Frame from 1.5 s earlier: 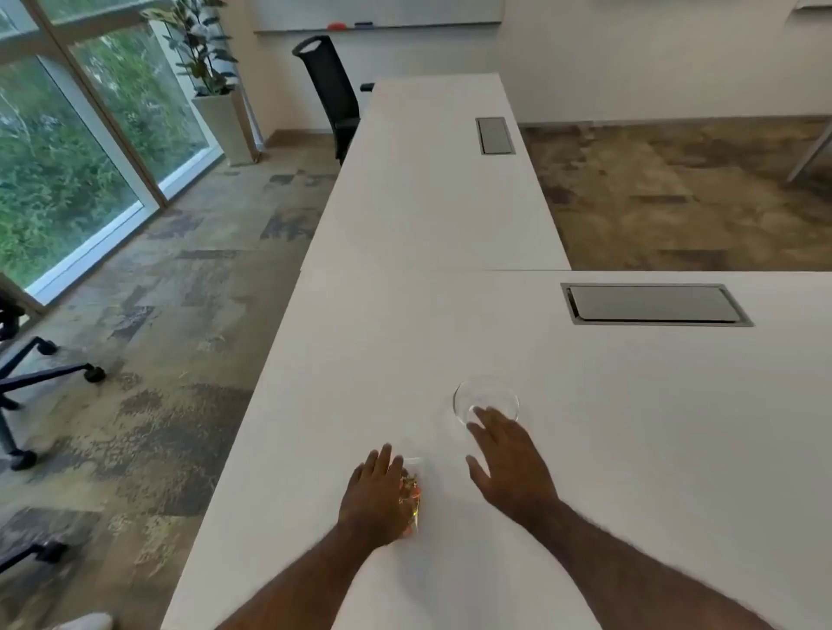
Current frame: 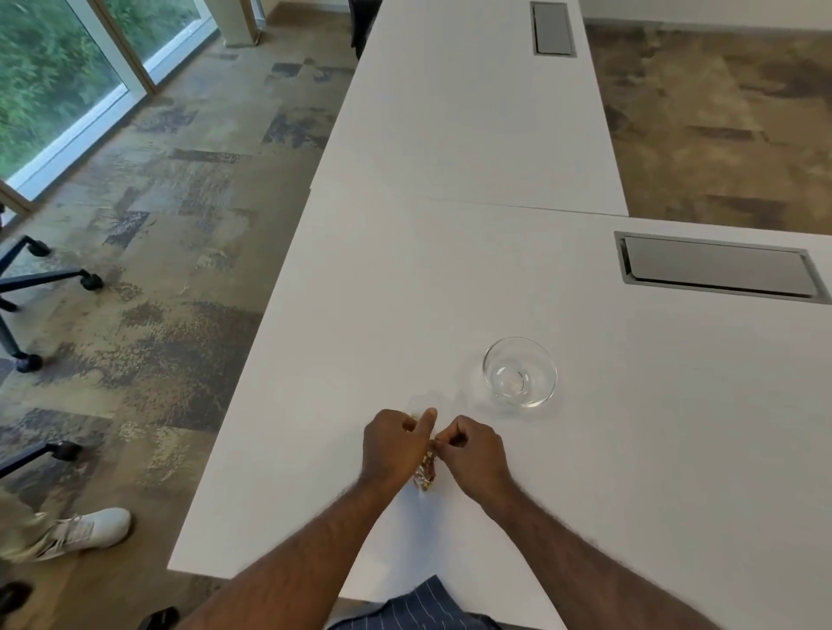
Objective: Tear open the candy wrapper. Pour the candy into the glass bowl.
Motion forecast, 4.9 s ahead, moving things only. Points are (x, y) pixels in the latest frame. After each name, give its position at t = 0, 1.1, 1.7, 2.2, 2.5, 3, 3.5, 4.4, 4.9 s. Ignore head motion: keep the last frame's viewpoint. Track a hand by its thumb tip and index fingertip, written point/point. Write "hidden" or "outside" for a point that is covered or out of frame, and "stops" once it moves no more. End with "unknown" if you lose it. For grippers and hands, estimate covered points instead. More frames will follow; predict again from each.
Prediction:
clear plastic candy wrapper: (425, 465) (420, 449) (421, 440) (427, 436) (427, 436) (447, 428) (509, 422) (580, 368) (543, 380)
gold and orange candies: (425, 473) hidden (425, 431) (426, 432) (426, 432) (447, 425) (512, 413) (579, 384) (548, 385)
left hand: (430, 409)/(417, 447) (423, 436)/(420, 440) (408, 429)/(404, 433) (399, 419)/(397, 420) (405, 419)/(406, 419) (437, 408)/(434, 409) (496, 389)/(496, 389) (499, 378)/(476, 368) (493, 385)/(482, 364)
right hand: (431, 445)/(438, 450) (434, 426)/(439, 442) (437, 432)/(452, 443) (457, 422)/(468, 425) (463, 422)/(473, 426) (486, 411)/(477, 424) (503, 420)/(483, 415) (585, 384)/(574, 377) (576, 385)/(571, 382)

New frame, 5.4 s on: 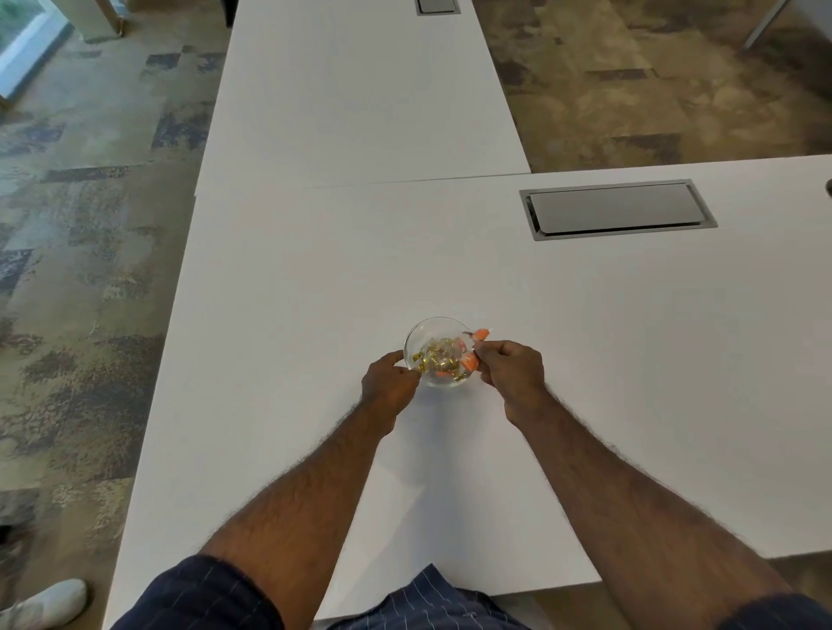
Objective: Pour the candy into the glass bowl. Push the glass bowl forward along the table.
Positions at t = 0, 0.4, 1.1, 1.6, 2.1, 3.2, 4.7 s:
clear plastic candy wrapper: (449, 353) (445, 348) (451, 339) (432, 324) (379, 383) (370, 452) (366, 432)
left hand: (422, 373)/(408, 355) (424, 373)/(408, 357) (423, 371)/(408, 357) (393, 357)/(387, 353) (365, 394)/(347, 381) (378, 474)/(357, 429) (401, 338)/(412, 329)
right hand: (476, 345)/(475, 352) (465, 339)/(461, 340) (464, 302)/(467, 312) (464, 325)/(468, 324) (397, 415)/(406, 409) (378, 480)/(381, 426) (469, 336)/(459, 327)

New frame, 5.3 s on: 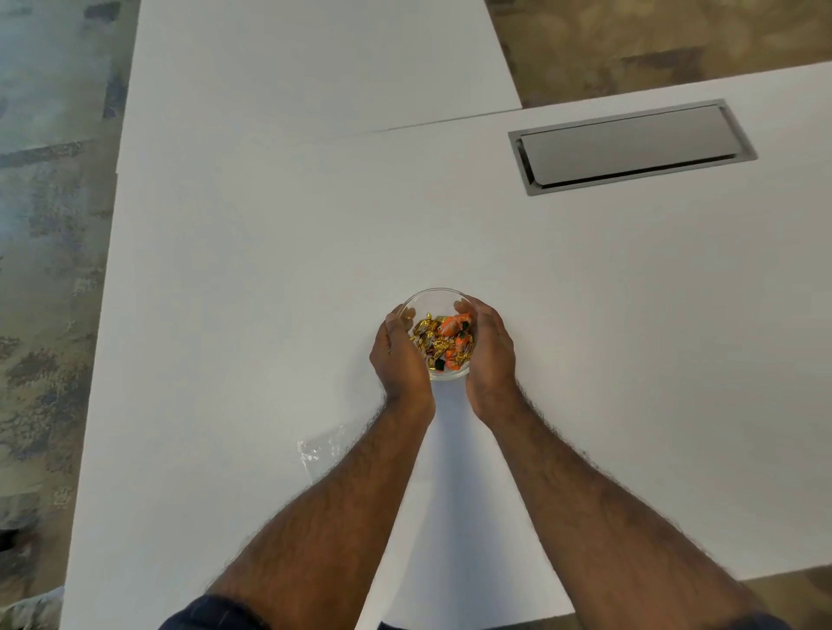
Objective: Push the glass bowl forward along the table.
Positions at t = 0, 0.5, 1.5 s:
gold and orange candies: (443, 342) (560, 280) (696, 241)
small glass bowl: (441, 334) (560, 268) (700, 231)
left hand: (391, 318)/(414, 308) (505, 246)/(530, 236) (667, 199)/(675, 203)
right hand: (477, 313)/(459, 299) (600, 247)/(582, 233) (734, 216)/(727, 207)

